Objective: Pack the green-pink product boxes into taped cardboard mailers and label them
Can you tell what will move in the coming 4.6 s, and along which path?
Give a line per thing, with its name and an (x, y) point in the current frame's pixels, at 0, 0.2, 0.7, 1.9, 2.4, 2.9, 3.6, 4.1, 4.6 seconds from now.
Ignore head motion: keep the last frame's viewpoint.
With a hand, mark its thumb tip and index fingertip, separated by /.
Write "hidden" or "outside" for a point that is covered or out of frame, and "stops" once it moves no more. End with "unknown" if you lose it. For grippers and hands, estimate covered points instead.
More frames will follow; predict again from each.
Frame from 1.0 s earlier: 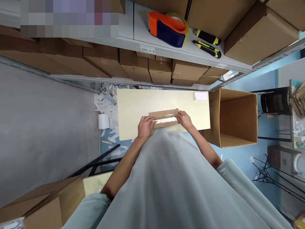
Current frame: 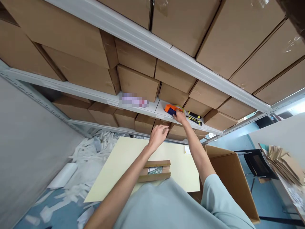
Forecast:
orange and blue tape dispenser with yellowish tape roll: (173, 110) (173, 117) (161, 157) (157, 176) (154, 188) (157, 182) (161, 175) (164, 181) (168, 167)
left hand: (167, 129)/(169, 128) (163, 135)/(164, 132) (155, 169)/(155, 165) (133, 186)/(138, 185) (137, 191)/(142, 189) (133, 174)/(133, 173) (147, 176)/(147, 177) (136, 183)/(134, 186) (138, 173)/(135, 177)
right hand: (174, 115)/(176, 111) (171, 121)/(172, 119) (156, 165)/(155, 160) (159, 185)/(161, 183) (156, 207)/(163, 200) unknown

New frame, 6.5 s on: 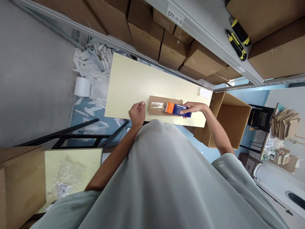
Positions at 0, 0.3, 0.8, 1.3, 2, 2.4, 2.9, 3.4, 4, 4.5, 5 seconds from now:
small brown cardboard mailer with white label: (164, 106) (164, 106) (168, 106) (168, 106) (168, 106) (169, 105) (172, 108) (172, 108) (169, 105) stops
orange and blue tape dispenser with yellowish tape roll: (178, 109) (178, 110) (198, 113) (199, 112) (189, 110) (193, 107) (210, 27) (198, 7) (203, 15) stops
left hand: (146, 103)/(145, 103) (153, 104)/(149, 104) (154, 104)/(149, 104) (154, 103)/(150, 103) (153, 104)/(150, 102) (153, 101)/(150, 98) (205, 58)/(212, 42) (184, 73)/(185, 59) (161, 105)/(153, 103) (158, 101)/(151, 100) (158, 102)/(155, 101)
right hand: (180, 116)/(183, 116) (180, 117)/(182, 116) (201, 117)/(201, 119) (202, 117)/(203, 117) (187, 114)/(188, 114) (191, 110)/(191, 110) (212, 44)/(213, 36) (205, 24)/(211, 6) (174, 105)/(183, 102) (182, 105)/(184, 102) (178, 107)/(179, 105)

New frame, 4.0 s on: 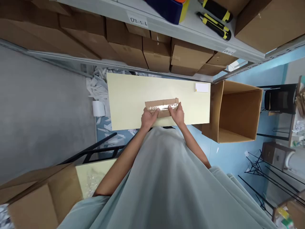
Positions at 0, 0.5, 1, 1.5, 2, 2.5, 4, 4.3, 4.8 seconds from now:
small brown cardboard mailer with white label: (162, 107) (162, 108) (161, 109) (150, 96) (147, 98) stops
orange and blue tape dispenser with yellowish tape roll: (169, 8) (169, 8) (169, 8) (169, 8) (169, 8) outside (185, 119) (185, 121) (182, 120)
left hand: (157, 109)/(149, 109) (152, 106)/(147, 106) (153, 107)/(150, 106) (137, 101)/(135, 95) (129, 74)/(122, 52) (139, 86)/(138, 71) (182, 131)/(183, 127) (178, 129)/(178, 128) (161, 129)/(162, 129)
right hand: (169, 106)/(179, 101) (177, 104)/(180, 101) (174, 108)/(176, 105) (161, 113)/(161, 109) (159, 18)/outside (165, 8)/outside (186, 128)/(184, 123) (187, 132)/(185, 126) (185, 130)/(188, 126)

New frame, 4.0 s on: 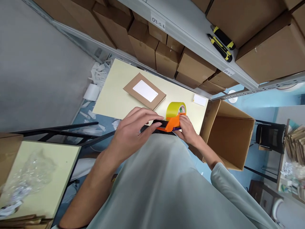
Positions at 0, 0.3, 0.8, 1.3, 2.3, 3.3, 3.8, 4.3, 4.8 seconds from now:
small brown cardboard mailer with white label: (144, 92) (144, 92) (144, 92) (144, 92) (142, 88) (154, 87) (153, 102) stops
orange and blue tape dispenser with yellowish tape roll: (172, 120) (171, 121) (170, 124) (175, 119) (172, 121) (185, 127) (171, 117) (168, 124) (189, 130)
left hand: (161, 123)/(164, 120) (158, 121)/(159, 122) (142, 123)/(144, 125) (140, 109)/(139, 111) (153, 98)/(144, 95) (164, 95)/(148, 84) (155, 114)/(151, 94) (168, 104)/(159, 93) (166, 111)/(161, 98)
right hand: (170, 130)/(170, 125) (170, 134)/(171, 128) (169, 134)/(175, 132) (171, 124)/(175, 122) (169, 125)/(171, 125) (180, 130)/(184, 130) (171, 122)/(172, 120) (170, 128)/(167, 128) (185, 134)/(188, 134)

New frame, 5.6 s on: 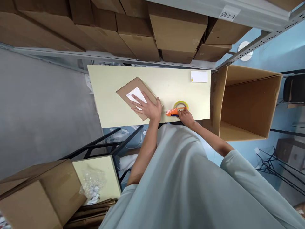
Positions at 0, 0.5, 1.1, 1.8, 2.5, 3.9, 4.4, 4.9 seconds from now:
small brown cardboard mailer with white label: (139, 98) (141, 98) (147, 106) (129, 114) (140, 107) (148, 105) (148, 104) (147, 102)
orange and blue tape dispenser with yellowish tape roll: (177, 109) (196, 107) (176, 93) outside outside stops
left hand: (159, 98)/(141, 91) (158, 108)/(149, 94) (163, 113)/(155, 100) outside (137, 101)/(133, 90) (152, 115)/(145, 106) (152, 114)/(137, 102) (152, 114)/(138, 102)
right hand: (178, 115)/(177, 114) (192, 113)/(196, 111) (171, 97)/(175, 96) outside (166, 57)/(165, 50) (167, 97)/(163, 98) unknown

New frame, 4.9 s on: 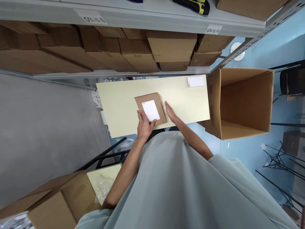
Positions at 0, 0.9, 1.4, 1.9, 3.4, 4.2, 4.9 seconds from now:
small brown cardboard mailer with white label: (151, 110) (147, 109) (145, 108) (147, 107) (149, 111) (143, 113) (161, 115)
left hand: (156, 120)/(142, 110) (144, 106)/(136, 104) (156, 118)/(158, 107) (152, 118)/(151, 106) (143, 122)/(140, 116) (132, 112)/(134, 110) (147, 116)/(147, 110)
right hand: (165, 101)/(161, 103) (167, 108)/(169, 105) (156, 116)/(155, 106) (160, 116)/(161, 104) (167, 121)/(166, 115) (165, 110)/(165, 107) (177, 125)/(180, 120)

